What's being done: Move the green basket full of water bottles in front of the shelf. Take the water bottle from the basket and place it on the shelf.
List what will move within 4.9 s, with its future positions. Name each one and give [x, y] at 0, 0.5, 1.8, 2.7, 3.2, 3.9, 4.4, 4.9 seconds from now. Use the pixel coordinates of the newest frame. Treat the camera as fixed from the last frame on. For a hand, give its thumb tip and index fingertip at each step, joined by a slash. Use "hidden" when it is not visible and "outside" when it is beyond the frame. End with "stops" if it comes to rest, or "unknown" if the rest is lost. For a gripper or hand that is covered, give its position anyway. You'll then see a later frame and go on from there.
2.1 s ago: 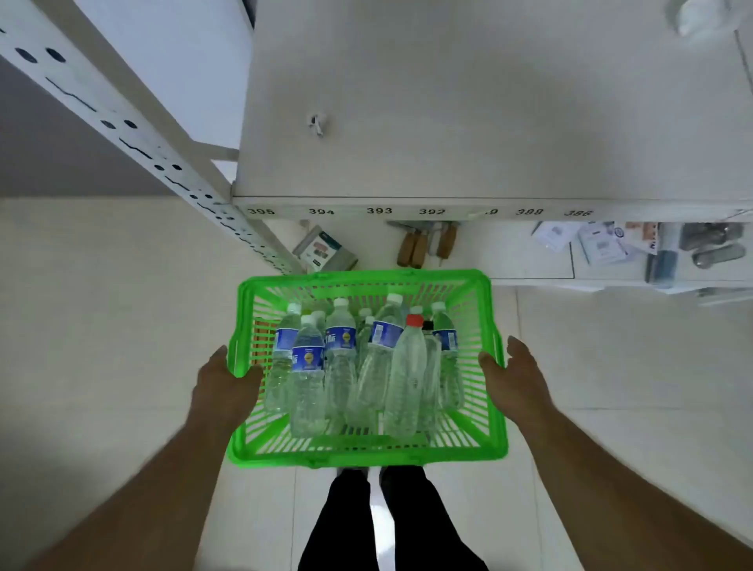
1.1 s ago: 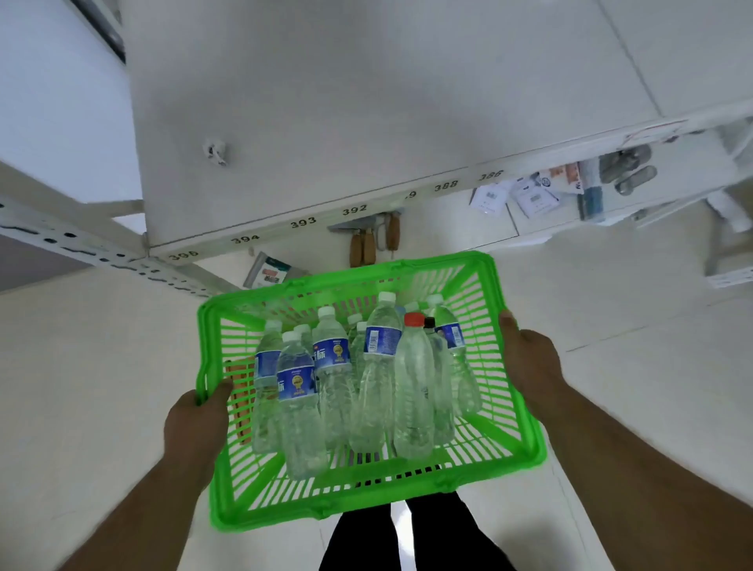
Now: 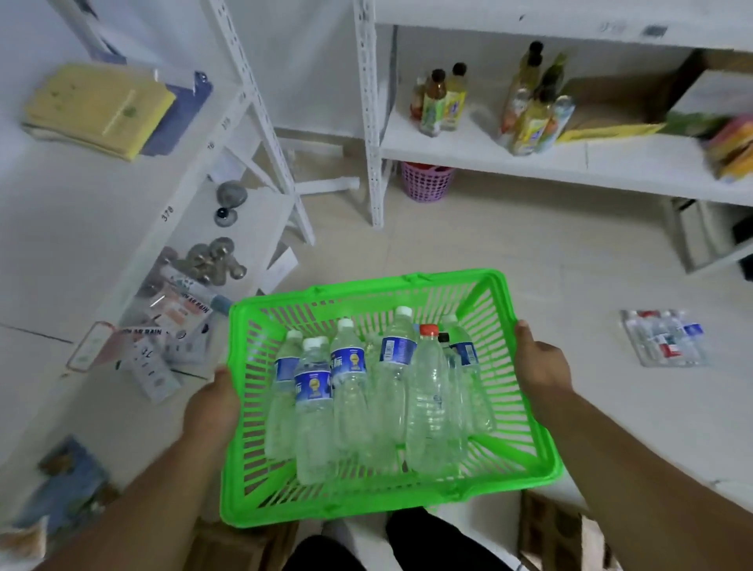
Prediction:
green plastic basket: [388, 398] [440, 294] [442, 255] [436, 264] stops
blue-label water bottle: [394, 374] [394, 374] [394, 374] [394, 374] [446, 250] [446, 206] [471, 74] outside
red-capped clear bottle: [429, 400] [429, 400] [429, 400] [429, 400] [456, 262] [474, 208] [526, 45] outside
left hand: [217, 378]/[221, 393] [322, 230]/[319, 255] [390, 215]/[384, 229] [431, 231]/[426, 227] [450, 258]/[445, 257] [447, 218]/[443, 211] [470, 96]/[466, 76] outside
right hand: [525, 320]/[515, 364] [572, 240]/[555, 279] [512, 235]/[504, 250] [470, 238]/[477, 242] [454, 248]/[459, 253] [476, 195]/[481, 201] [529, 17]/[532, 24] outside

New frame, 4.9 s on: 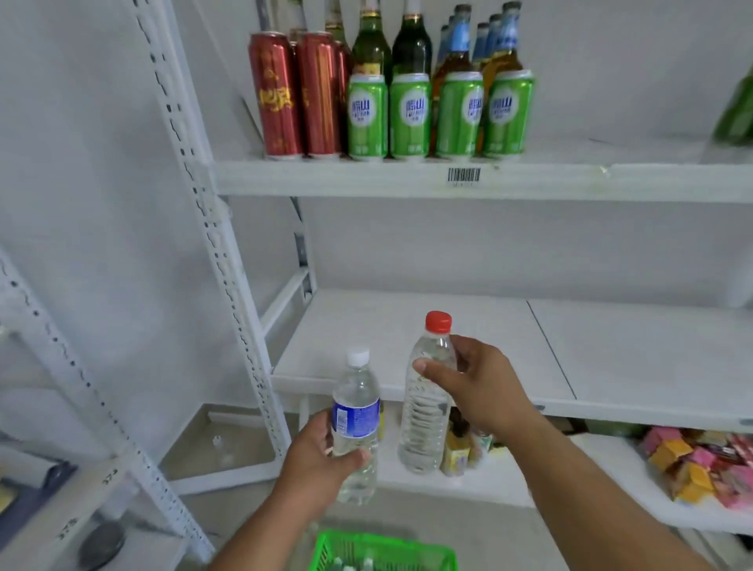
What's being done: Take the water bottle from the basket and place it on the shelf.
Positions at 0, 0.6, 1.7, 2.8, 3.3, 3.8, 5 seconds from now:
blue-label water bottle: [355, 429] [341, 362] [332, 282] [335, 274] stops
red-capped clear bottle: [428, 394] [399, 334] [362, 276] stops
left hand: [371, 461]/[355, 417] [349, 378]/[340, 352] [338, 293]/[329, 277] [336, 306]/[322, 289] [336, 368]/[334, 342] [355, 524]/[350, 486] outside
right hand: [420, 362]/[426, 359] [386, 301]/[394, 301] [352, 258]/[364, 257] [359, 286]/[375, 278] [351, 382]/[366, 357] [382, 523]/[399, 486] outside

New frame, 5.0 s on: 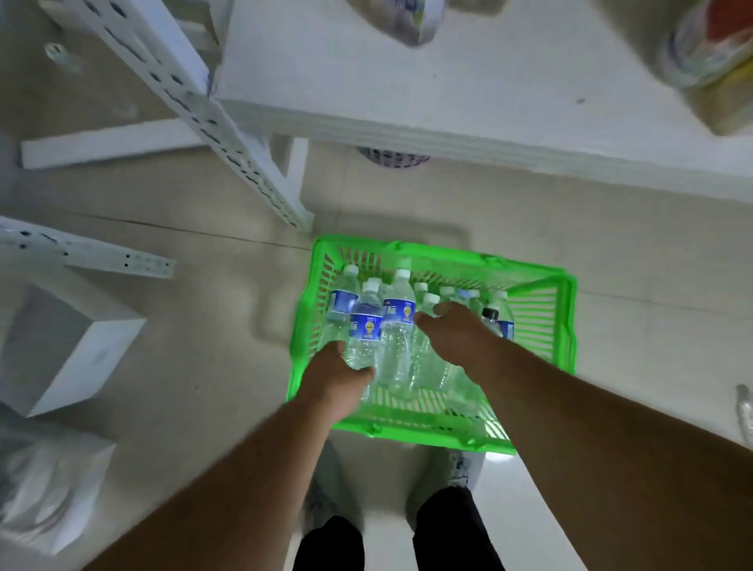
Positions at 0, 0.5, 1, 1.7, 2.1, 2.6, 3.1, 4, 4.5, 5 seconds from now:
left hand: [374, 367]/[344, 348] [388, 357]/[354, 350] [372, 361]/[355, 347] unknown
right hand: [413, 312]/[434, 309] [385, 300]/[402, 313] [387, 304]/[402, 297] unknown

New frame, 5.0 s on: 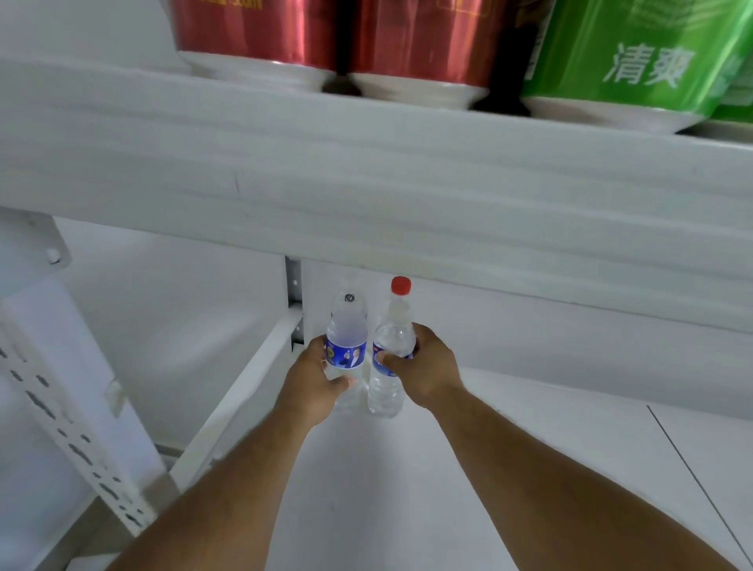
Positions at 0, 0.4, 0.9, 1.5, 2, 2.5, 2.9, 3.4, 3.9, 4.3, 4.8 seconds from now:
left hand: [351, 381]/[340, 346] [347, 408]/[317, 366] [315, 558]/[323, 463] outside outside outside outside outside outside outside outside
right hand: [385, 359]/[393, 344] [390, 379]/[416, 361] outside/[402, 485] outside outside outside outside outside outside outside outside

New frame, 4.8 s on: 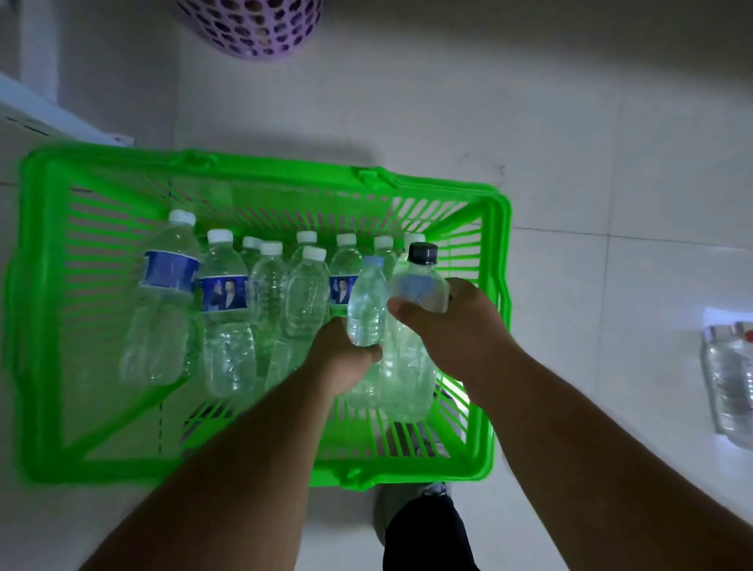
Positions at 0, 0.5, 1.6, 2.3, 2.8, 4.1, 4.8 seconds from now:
blue-capped clear bottle: [366, 330] [226, 417] hidden hidden hidden hidden hidden
black-capped clear bottle: [413, 333] [536, 364] hidden hidden hidden hidden hidden
left hand: [381, 345]/[361, 334] [318, 470]/[256, 385] unknown
right hand: [392, 297]/[418, 291] [487, 213]/[514, 226] unknown

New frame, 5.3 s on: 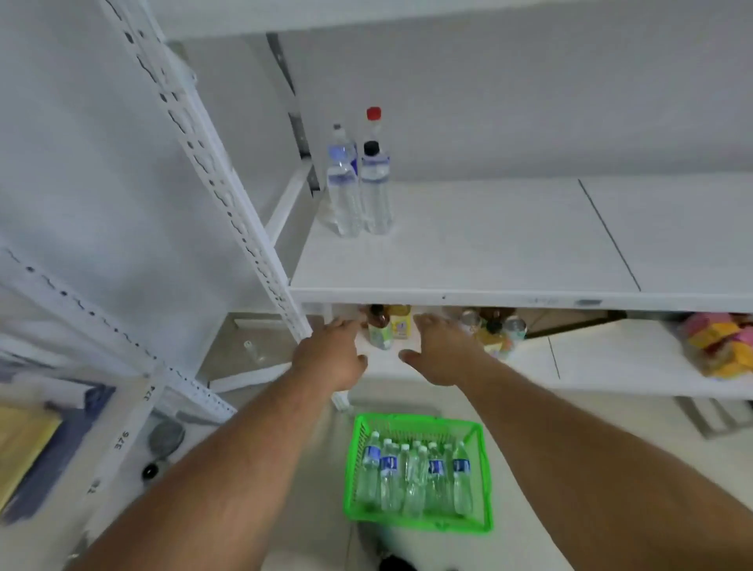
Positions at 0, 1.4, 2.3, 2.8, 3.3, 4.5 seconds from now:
blue-label water bottle: [389, 474] [389, 474] [393, 475] [391, 436] [365, 424] [360, 272]
white-capped unlabelled bottle: [416, 480] [416, 480] [420, 479] [424, 428] [421, 410] [418, 236]
left hand: [366, 355]/[356, 318] [386, 464]/[373, 460] [403, 481]/[389, 484] [404, 450]/[392, 444] [378, 458]/[370, 430] [378, 291]/[363, 274]
right hand: [400, 348]/[419, 317] [407, 460]/[426, 459] [411, 461]/[424, 465] [416, 413]/[427, 416] [408, 396]/[422, 378] [402, 220]/[418, 206]

